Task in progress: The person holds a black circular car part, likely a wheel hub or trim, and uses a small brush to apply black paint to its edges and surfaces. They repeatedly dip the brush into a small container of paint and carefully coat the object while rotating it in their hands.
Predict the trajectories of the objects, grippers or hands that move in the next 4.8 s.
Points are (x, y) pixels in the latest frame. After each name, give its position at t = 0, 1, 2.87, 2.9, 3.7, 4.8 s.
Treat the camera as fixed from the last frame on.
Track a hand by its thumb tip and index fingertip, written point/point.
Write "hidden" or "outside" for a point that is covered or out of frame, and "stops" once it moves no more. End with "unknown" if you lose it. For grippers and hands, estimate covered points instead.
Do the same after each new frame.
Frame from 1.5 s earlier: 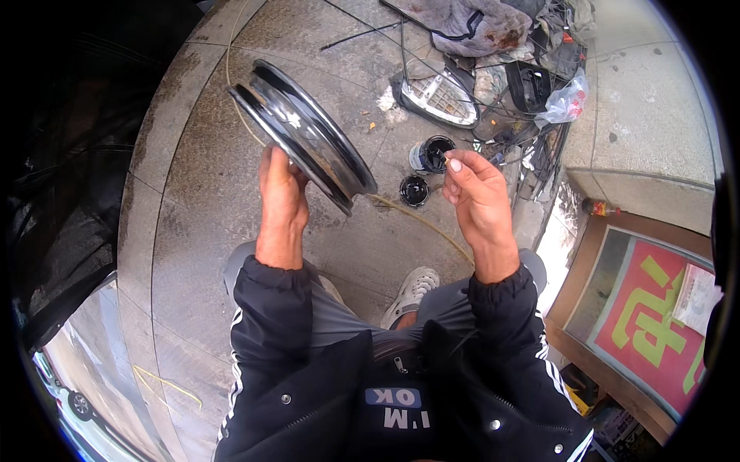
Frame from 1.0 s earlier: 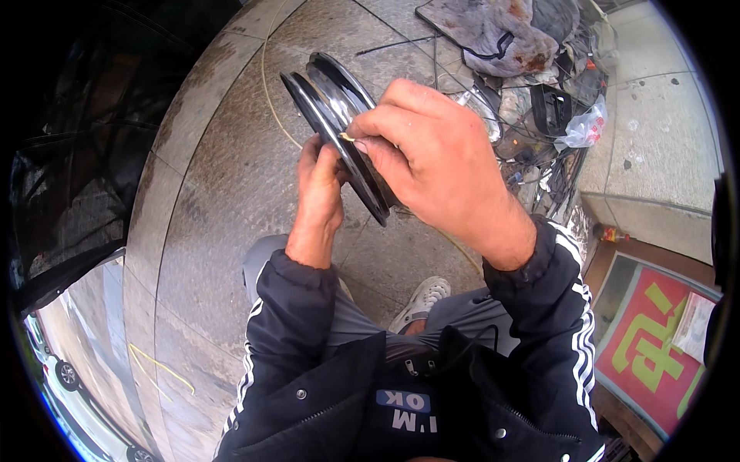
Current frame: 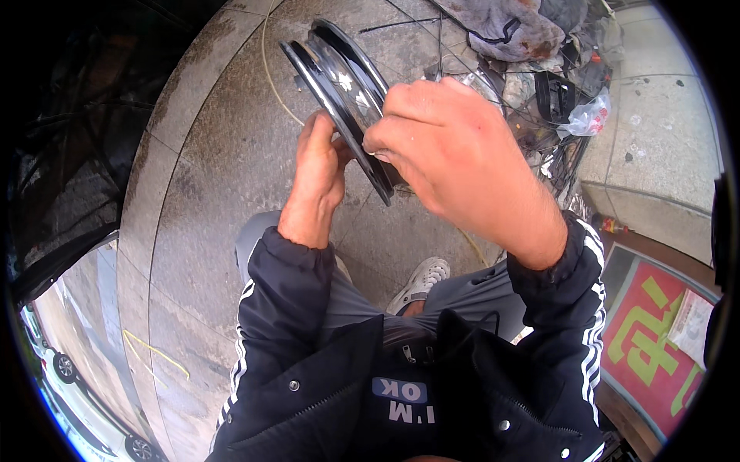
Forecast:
black metal wheel rim: (345, 110) (342, 112) (281, 142) (281, 141) (331, 97) (350, 106)
small paint brush: (372, 154) (377, 169) (433, 176) (433, 175) (472, 169) (411, 77)
left hand: (327, 110)/(347, 104) (322, 102)/(353, 99) (255, 151)/(277, 138) (256, 152)/(277, 140) (343, 119)/(298, 93) (362, 120)/(317, 99)
right hand: (394, 154)/(389, 145) (413, 178)/(401, 163) (437, 175)/(438, 172) (435, 174)/(437, 172) (476, 174)/(474, 171) (433, 93)/(430, 79)

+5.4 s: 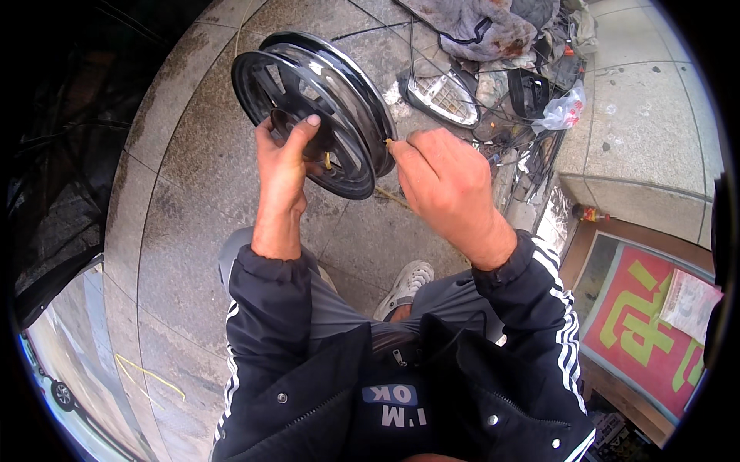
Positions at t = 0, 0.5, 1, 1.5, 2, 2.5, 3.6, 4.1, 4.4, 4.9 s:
black metal wheel rim: (313, 115) (308, 112) (302, 111) (298, 110) (298, 106) (289, 106) (286, 105) (281, 106) (279, 108) (270, 146)
small paint brush: (388, 142) (387, 109) (386, 113) (385, 142) (376, 79) (385, 123) (383, 140) (375, 155) (375, 173) (414, 186)
left hand: (313, 116)/(287, 115) (318, 114)/(279, 116) (317, 114)/(270, 115) (310, 115)/(265, 116) (323, 121)/(261, 115) (309, 122)/(256, 120) (301, 116)/(250, 118) (293, 119)/(242, 124) (281, 117)/(245, 124) (236, 139)/(261, 125)
right hand: (409, 166)/(403, 149) (408, 130)/(405, 117) (404, 141)/(399, 130) (404, 157)/(401, 146) (396, 90)/(396, 83) (400, 134)/(400, 124) (392, 148)/(395, 143) (382, 163)/(385, 159) (385, 178)/(386, 173) (418, 188)/(419, 188)

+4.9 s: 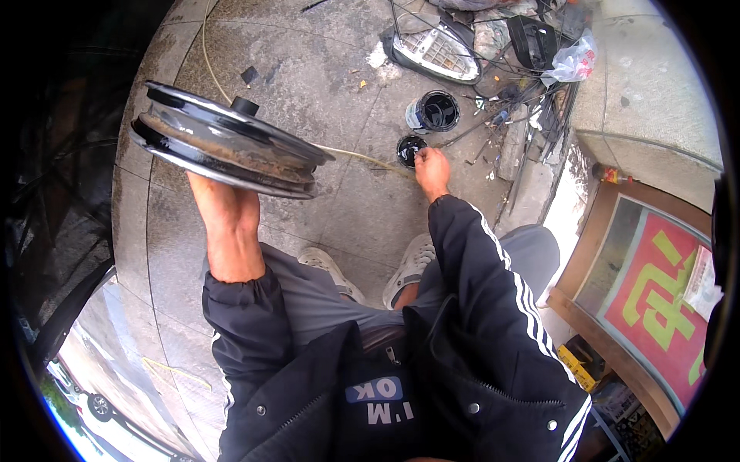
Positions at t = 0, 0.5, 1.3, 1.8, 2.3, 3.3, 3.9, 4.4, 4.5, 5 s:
black metal wheel rim: (229, 141) (236, 146) (284, 96) (279, 91) (283, 97) outside (360, 13) (315, 9) (319, 7) (310, 6)
small paint brush: (415, 152) (403, 149) (363, 112) (258, 122) (238, 112) hidden hidden hidden hidden hidden
left hand: (188, 144)/(217, 120) (211, 150)/(235, 132) (277, 105)/(269, 88) (286, 110)/(262, 95) (293, 111)/(261, 94) outside outside/(286, 3) (309, 8)/(262, 14) (321, 5)/(266, 13) (319, 4)/(267, 10)
right hand: (419, 154)/(421, 154) (404, 151)/(405, 151) (380, 117)/(381, 101) (295, 118)/(306, 104) (283, 90)/(280, 75) (678, 254)/(705, 264) unknown

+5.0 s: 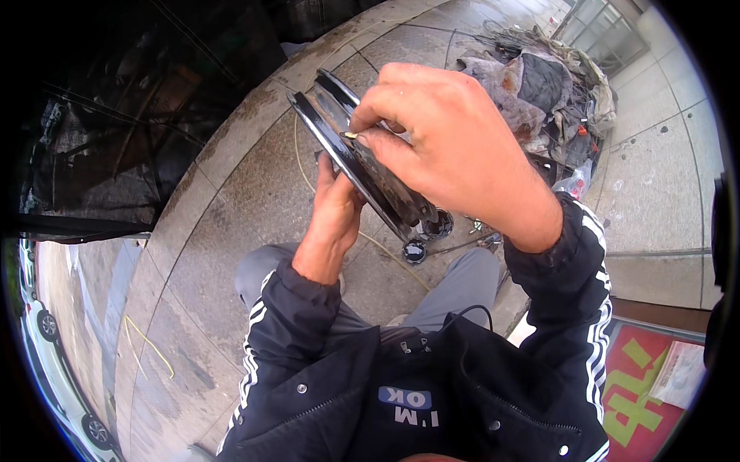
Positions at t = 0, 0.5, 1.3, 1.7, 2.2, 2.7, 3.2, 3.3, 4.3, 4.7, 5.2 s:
black metal wheel rim: (361, 152) (351, 151) (345, 145) (349, 145) (354, 148) (346, 149) (347, 152) (320, 156) (274, 188) (328, 139) (348, 136)
small paint brush: (349, 135) (321, 131) (349, 154) (357, 161) (350, 127) (385, 196) (407, 243) (430, 254) (416, 254) (442, 215) (411, 128)
left hand: (362, 158)/(346, 143) (351, 161)/(335, 143) (357, 161)/(339, 137) (362, 161)/(346, 136) (361, 153)/(359, 136) (360, 154)/(363, 141) (333, 155)/(354, 150) (306, 161)/(328, 155) (260, 201)/(274, 179) (338, 167)/(292, 137) (358, 155)/(312, 133)
right hand: (379, 133)/(377, 119) (347, 127)/(344, 111) (382, 164)/(375, 146) (394, 176)/(389, 159) (381, 127)/(380, 112) (417, 218)/(410, 206) (436, 258)/(431, 245) (454, 261)/(451, 248) (417, 252)/(418, 253) (448, 216)/(444, 214) (424, 141)/(427, 131)

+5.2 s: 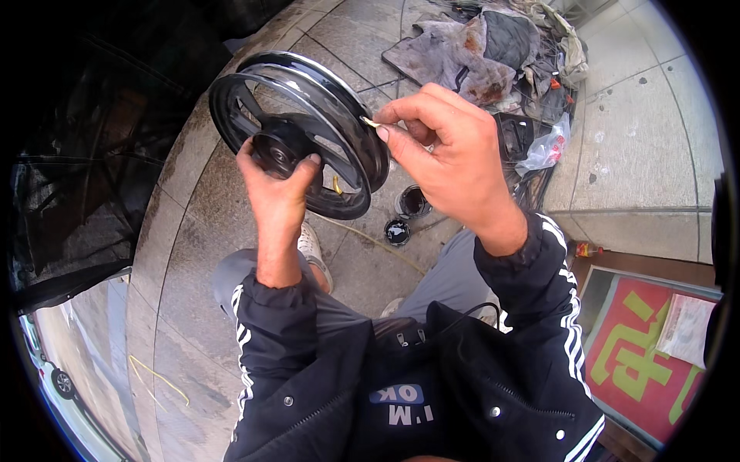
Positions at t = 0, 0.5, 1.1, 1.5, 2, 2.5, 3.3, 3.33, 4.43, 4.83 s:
black metal wheel rim: (299, 135) (297, 135) (294, 135) (293, 135) (293, 135) (296, 134) (288, 134) (288, 135) (255, 143) (238, 204)
small paint brush: (369, 121) (373, 129) (373, 128) (382, 155) (382, 142) (353, 92) (378, 148) (378, 151) (405, 232) (396, 231)
left hand: (314, 156)/(260, 139) (312, 154)/(259, 141) (312, 150)/(256, 142) (309, 149)/(257, 143) (309, 150)/(258, 144) (316, 151)/(259, 143) (306, 146)/(254, 145) (305, 146)/(254, 145) (221, 161)/(246, 143) (205, 217)/(230, 186)
right hand: (388, 134)/(389, 122) (394, 144)/(397, 136) (394, 138)/(396, 130) (398, 168)/(399, 159) (398, 150)/(402, 140) (381, 92)/(369, 82) (401, 158)/(390, 148) (399, 163)/(390, 151) (405, 233)/(405, 231) (400, 229)/(401, 229)

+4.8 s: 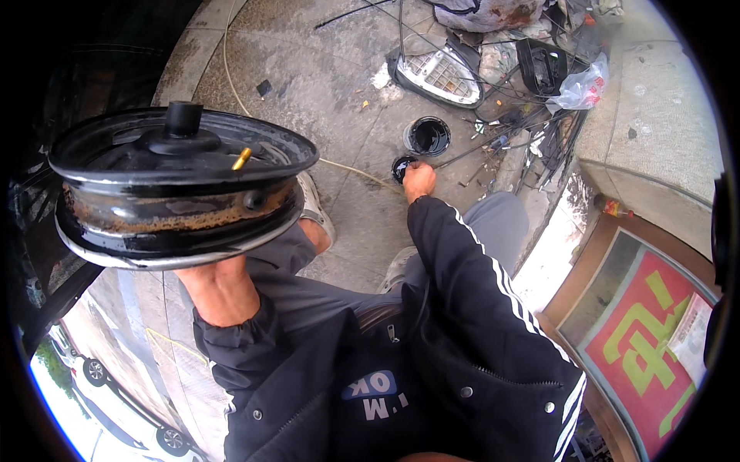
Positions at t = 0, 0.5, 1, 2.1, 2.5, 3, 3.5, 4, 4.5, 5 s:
black metal wheel rim: (183, 185) (188, 165) (243, 75) (198, 121) (207, 108) (196, 99) (202, 95) (198, 98) (222, 104) (215, 105)
small paint brush: (406, 169) (412, 174) (470, 110) (217, 228) (229, 203) (161, 211) (101, 222) (157, 204) (174, 255) (130, 279)
left hand: (145, 214)/(169, 164) (173, 176)/(179, 134) (234, 96)/(227, 76) (193, 135)/(221, 99) (209, 125)/(232, 86) (217, 90)/(238, 68) (247, 99)/(226, 71) (236, 95)/(204, 78) (248, 119)/(236, 91) (267, 111)/(229, 94)
right hand: (410, 166)/(411, 166) (409, 174)/(410, 174) (480, 125)/(480, 108) (291, 228)/(233, 238) (307, 219)/(260, 212) (168, 234)/(106, 255) (177, 212)/(109, 225) (223, 190)/(157, 190) (264, 264)/(190, 270) (215, 283)/(133, 297)

